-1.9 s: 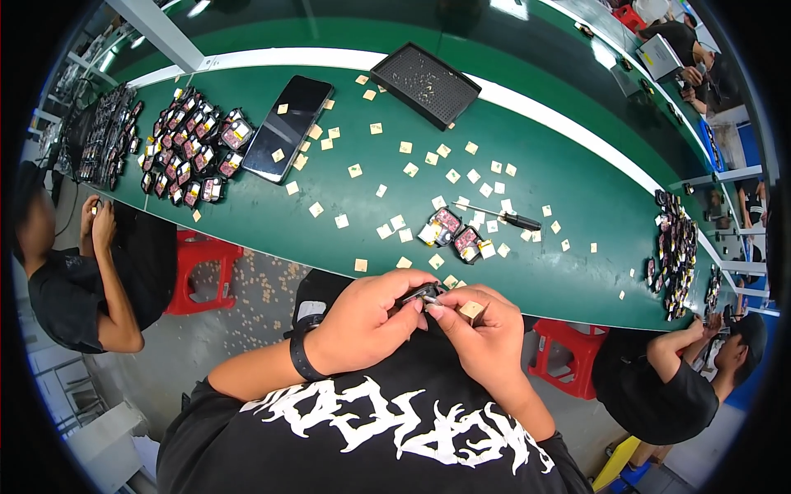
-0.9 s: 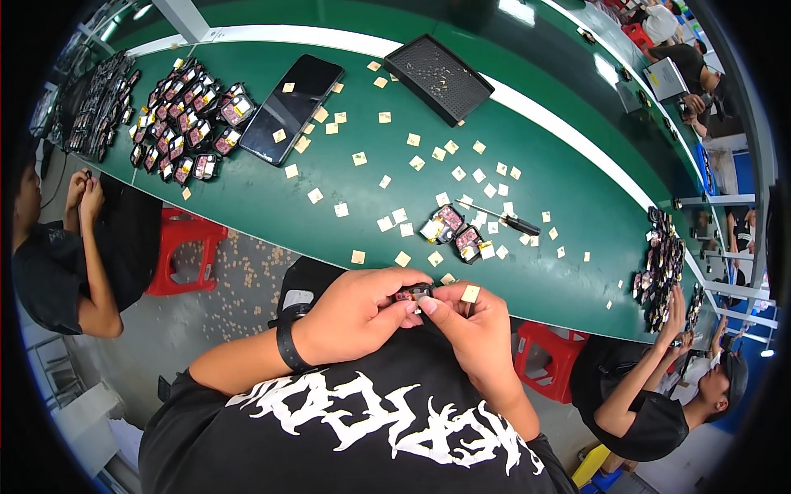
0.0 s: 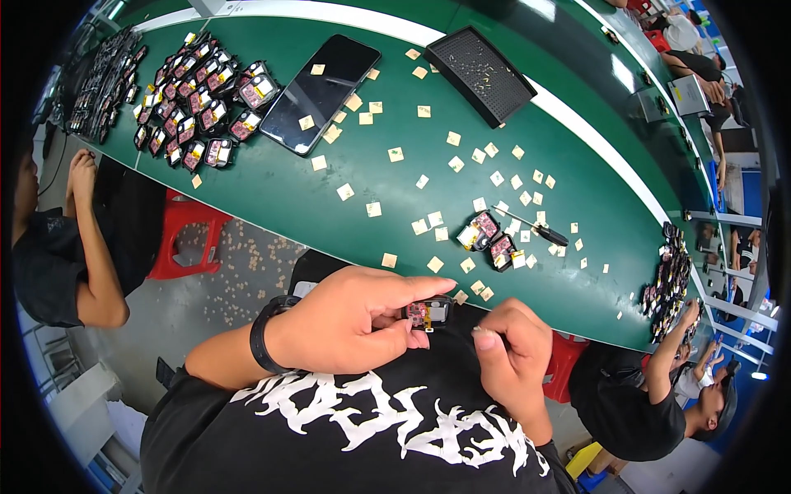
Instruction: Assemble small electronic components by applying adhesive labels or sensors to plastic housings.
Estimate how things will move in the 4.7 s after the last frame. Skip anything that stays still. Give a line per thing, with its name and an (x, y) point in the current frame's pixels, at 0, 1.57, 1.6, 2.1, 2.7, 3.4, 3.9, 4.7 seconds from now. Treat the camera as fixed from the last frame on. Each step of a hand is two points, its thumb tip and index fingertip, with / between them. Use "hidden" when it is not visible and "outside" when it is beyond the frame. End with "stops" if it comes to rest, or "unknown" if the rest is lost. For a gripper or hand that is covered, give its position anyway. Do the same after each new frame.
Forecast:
black plastic housing with pink circuit board: (428, 312) (189, 77) (194, 75) hidden hidden hidden hidden hidden
black plastic housing with pink circuit board: (502, 252) (510, 259) (509, 258) (502, 263) (439, 255) (456, 259) (448, 266) (445, 277)
metal tweezers: (482, 332) hidden hidden hidden (480, 273) (469, 284) (468, 289) (475, 309)
left hand: (397, 325)/(451, 285) (197, 81)/(190, 70) (199, 80)/(193, 69) (311, 157)/(308, 142) (433, 267)/(447, 241) (438, 271)/(458, 245) (439, 271)/(452, 246) (440, 287)/(452, 258)
right hand: (465, 331)/(480, 329) (502, 270)/(523, 246) (502, 271)/(525, 248) (490, 276)/(518, 261) (486, 290)/(490, 284) (464, 301)/(477, 297) (460, 298)/(476, 303) (453, 307)/(469, 287)

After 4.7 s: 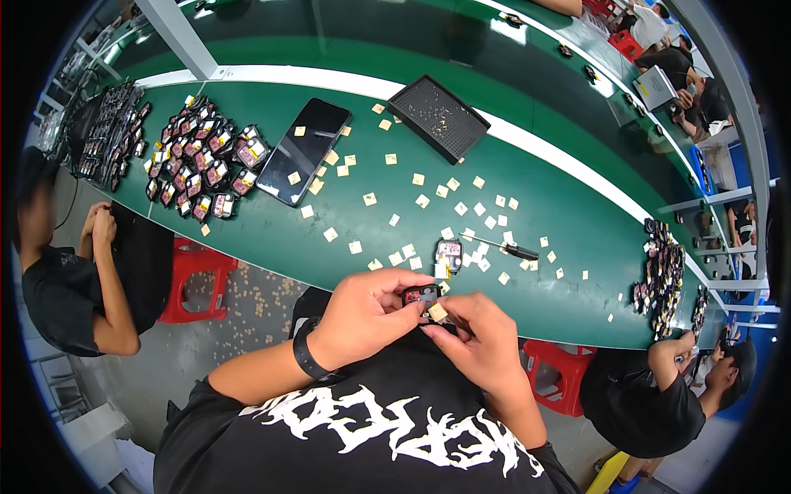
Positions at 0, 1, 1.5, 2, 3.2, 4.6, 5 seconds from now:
black plastic housing with pink circuit board: (420, 300) (433, 307) (439, 319) (422, 320) (171, 155) hidden hidden
black plastic housing with pink circuit board: (449, 256) (449, 256) (449, 256) (449, 256) (451, 267) (411, 283) (419, 274)
metal tweezers: (450, 325) (477, 325) (486, 316) (461, 323) hidden (459, 298) (445, 307)
small yellow adhesive backing square: (436, 312) (477, 309) (492, 294) (458, 304) hidden hidden hidden
left hand: (417, 309)/(426, 284) (419, 323)/(436, 303) (425, 333)/(450, 304) (413, 327)/(434, 310) (180, 154)/(179, 152) (403, 269)/(415, 276) (406, 277)/(415, 264)
right hand: (431, 326)/(442, 306) (444, 318)/(450, 313) (446, 324)/(456, 314) (432, 329)/(429, 321) (455, 280)/(455, 249) (461, 299)/(473, 316) (445, 312)/(454, 306)

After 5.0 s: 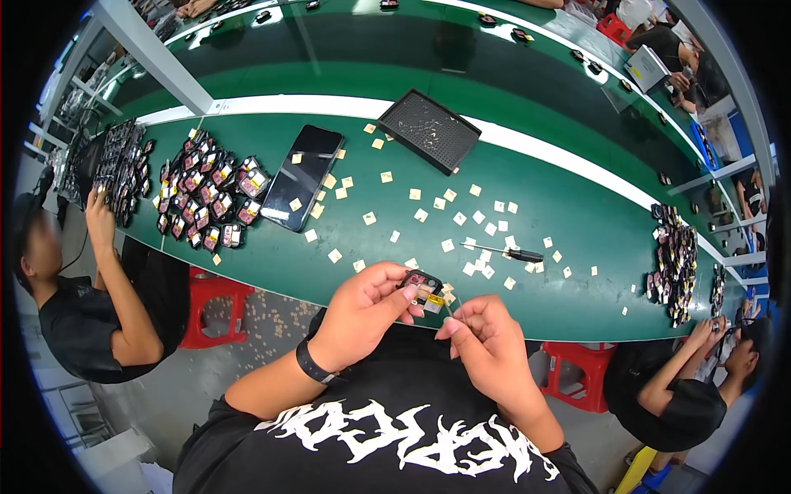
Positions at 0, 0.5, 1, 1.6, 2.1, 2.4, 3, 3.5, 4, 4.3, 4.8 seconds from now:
black plastic housing with pink circuit board: (421, 288) (429, 300) (424, 306) (417, 303) (424, 310) (426, 309) (435, 312) (461, 324) (492, 348) (476, 348) (482, 356)
metal tweezers: (451, 317) (461, 327) (462, 325) (450, 323) (454, 327) (457, 322) (460, 314) (483, 329) (500, 362) (492, 363) (502, 357)
small yellow adhesive backing square: hidden hidden hidden hidden (460, 331) (467, 322) (474, 312) (497, 331) (507, 376) (504, 378) (518, 363)
left hand: (410, 291)/(418, 277) (414, 308)/(426, 284) (414, 313)/(423, 291) (415, 309)/(419, 289) (422, 314)/(421, 300) (424, 314)/(421, 301) (436, 320)/(433, 310) (454, 327)/(456, 317) (484, 348)/(487, 337) (469, 349)/(472, 339) (476, 357)/(478, 348)
right hand: (452, 323)/(460, 316) (446, 322)/(458, 323) (448, 328)/(460, 326) (444, 331)/(457, 325) (439, 331)/(449, 316) (445, 324)/(452, 314) (452, 322)/(453, 314) (473, 334)/(476, 326) (492, 360)/(501, 356) (482, 361)/(494, 358) (491, 362)/(498, 357)

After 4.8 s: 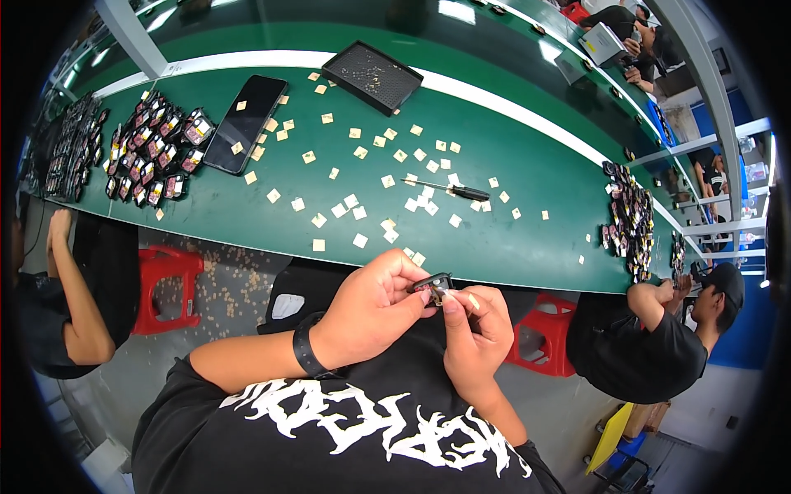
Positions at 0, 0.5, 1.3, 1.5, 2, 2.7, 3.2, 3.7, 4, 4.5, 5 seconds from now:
black plastic housing with pink circuit board: (431, 289) (436, 298) (446, 310) (444, 306) (452, 265) (405, 255) (344, 252) (342, 253) (223, 143) (140, 158) hidden
black plastic housing with pink circuit board: hidden hidden hidden hidden hidden hidden hidden hidden hidden (611, 153) (604, 168)
metal tweezers: (455, 296) (460, 315) (468, 321) (465, 315) hidden hidden hidden hidden hidden hidden hidden
small yellow adhesive backing square: (473, 301) (475, 327) (495, 337) (494, 333) (495, 286) hidden hidden hidden hidden hidden hidden
left hand: (426, 295)/(427, 284) (433, 306)/(432, 292) (439, 322)/(442, 309) (436, 316)/(440, 304) (444, 278)/(445, 267) (396, 270)/(403, 246) (333, 265)/(359, 239) (324, 271)/(347, 227) (219, 158)/(221, 145) (133, 161)/(130, 157) (139, 147)/(129, 146)
right hand: (444, 302)/(450, 296) (451, 321)/(459, 316) (457, 327)/(462, 320) (456, 322)/(462, 314) (461, 280)/(465, 273) (419, 258)/(426, 250) (363, 265)/(370, 247) (356, 267)/(368, 245) (405, 242)/(400, 258) (497, 219)/(497, 238) (589, 177)/(605, 168)

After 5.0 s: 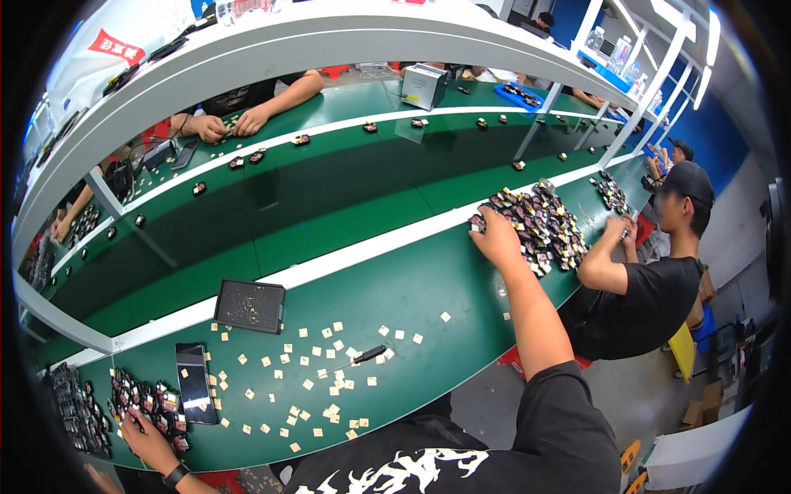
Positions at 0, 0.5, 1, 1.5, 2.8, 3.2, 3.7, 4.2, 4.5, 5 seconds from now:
black plastic housing with pink circuit board: (478, 224) (384, 323) (330, 405) (282, 453) (231, 457) (230, 453) (248, 449) (260, 454) (218, 463) (201, 466)
metal tweezers: hidden hidden hidden (363, 445) (323, 439) (318, 438) (321, 430) hidden hidden hidden
left hand: (135, 414)/(126, 414) (283, 396)/(272, 361) (345, 410)/(346, 381) (317, 438)/(316, 421) (293, 448)/(293, 431) (293, 443)/(291, 426) (309, 445)/(307, 426) (319, 450)/(322, 433) (296, 462)/(293, 437) (281, 475)/(274, 457)
right hand: (476, 233)/(484, 212) (408, 330)/(411, 311) (396, 402)/(388, 392) (339, 431)/(350, 422) (329, 447)/(318, 437) (322, 441)/(323, 437) (325, 437)/(322, 427) (324, 438)/(330, 416) (337, 453)/(340, 443) (326, 474)/(300, 469)

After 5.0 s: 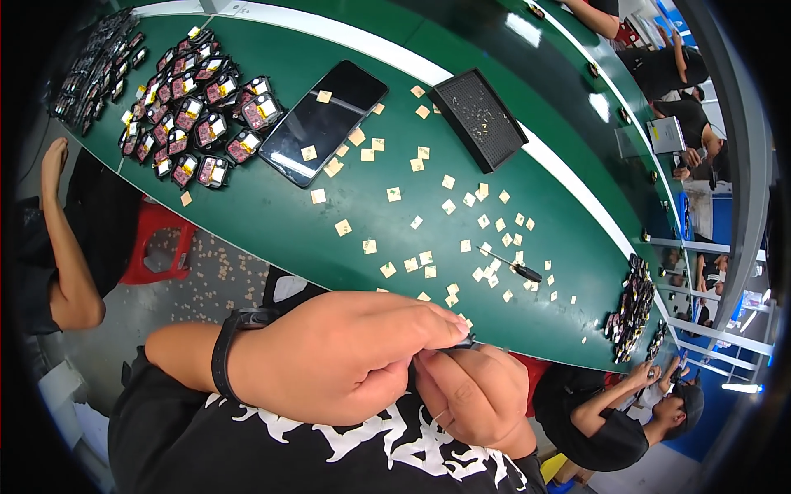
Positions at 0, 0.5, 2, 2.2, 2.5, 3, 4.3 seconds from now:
black plastic housing with pink circuit board: hidden hidden hidden hidden (557, 299) (425, 277) (467, 319)
left hand: (401, 348)/(456, 333) (398, 342)/(451, 337) (191, 94)/(183, 83) (194, 93)/(183, 84) (290, 156)/(289, 129) (419, 295)/(443, 261) (448, 323)/(478, 301)
right hand: (427, 366)/(428, 352) (424, 364)/(419, 334) (608, 322)/(610, 317) unknown

